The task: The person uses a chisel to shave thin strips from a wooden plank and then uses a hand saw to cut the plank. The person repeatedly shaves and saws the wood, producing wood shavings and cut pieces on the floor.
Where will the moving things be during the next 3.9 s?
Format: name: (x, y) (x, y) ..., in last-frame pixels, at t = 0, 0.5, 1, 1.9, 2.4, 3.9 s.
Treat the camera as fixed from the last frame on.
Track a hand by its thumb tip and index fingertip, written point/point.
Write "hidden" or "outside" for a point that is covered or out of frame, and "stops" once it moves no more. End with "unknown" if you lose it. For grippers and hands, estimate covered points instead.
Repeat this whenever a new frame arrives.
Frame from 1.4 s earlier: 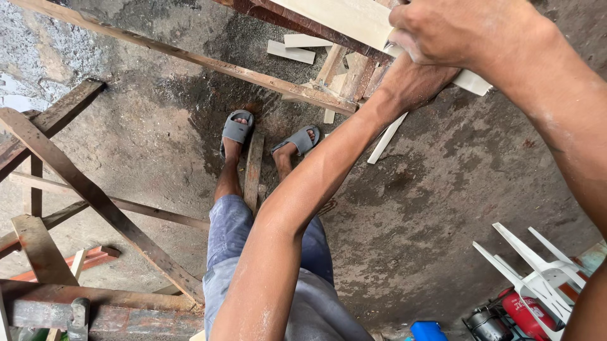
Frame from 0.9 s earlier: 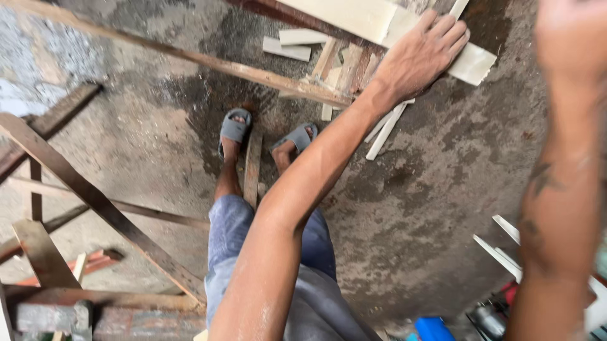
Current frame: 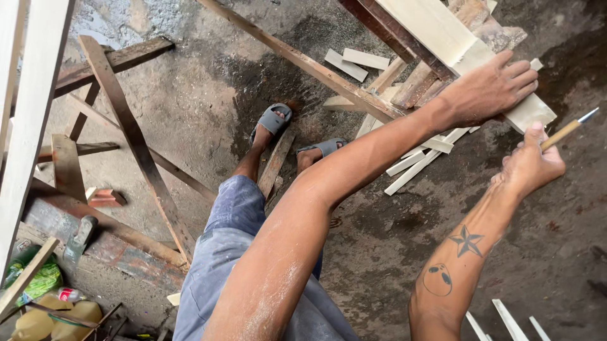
long pale wooden plank: (432, 27) (432, 27) (432, 27) (436, 27) outside (439, 19)
short pale wooden slat: (503, 87) (495, 85) (500, 86) (491, 87) (449, 71) (465, 86)
pen-like tool with wooden handle and metal tip: (567, 130) (557, 129) (563, 129) (558, 132) (492, 129) (585, 127)
left hand: (519, 95)/(537, 75) (507, 91)/(521, 73) (509, 93)/(519, 74) (497, 94)/(517, 76) (438, 100)/(479, 58) (453, 99)/(494, 68)
right hand: (536, 123)/(528, 127) (531, 121)/(528, 123) (535, 121)/(534, 122) (531, 131)/(521, 133) (476, 130)/(473, 120) (564, 136)/(550, 120)

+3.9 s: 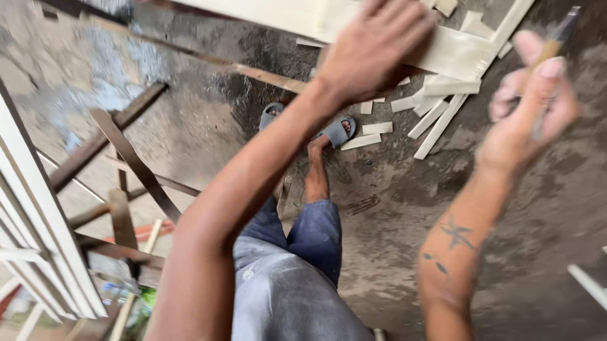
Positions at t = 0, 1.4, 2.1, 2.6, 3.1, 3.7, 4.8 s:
long pale wooden plank: (270, 11) (251, 28) stops
short pale wooden slat: (408, 40) (509, 48) (481, 50) (498, 46) (462, 38) (255, 184) (25, 140)
pen-like tool with wooden handle and metal tip: (554, 45) hidden hidden hidden hidden outside hidden
left hand: (402, 58)/(431, 8) (510, 65)/(566, 23) (493, 43)/(551, 8) (505, 43)/(526, 17) (482, 45)/(496, 6) (278, 195)/(270, 169) (68, 140)/(24, 135)
right hand: (528, 67)/(508, 51) (392, 19)/(403, 12) (383, 17)/(389, 8) (374, 20)/(392, 15) outside (2, 263)/(20, 265) (45, 92)/(45, 91)

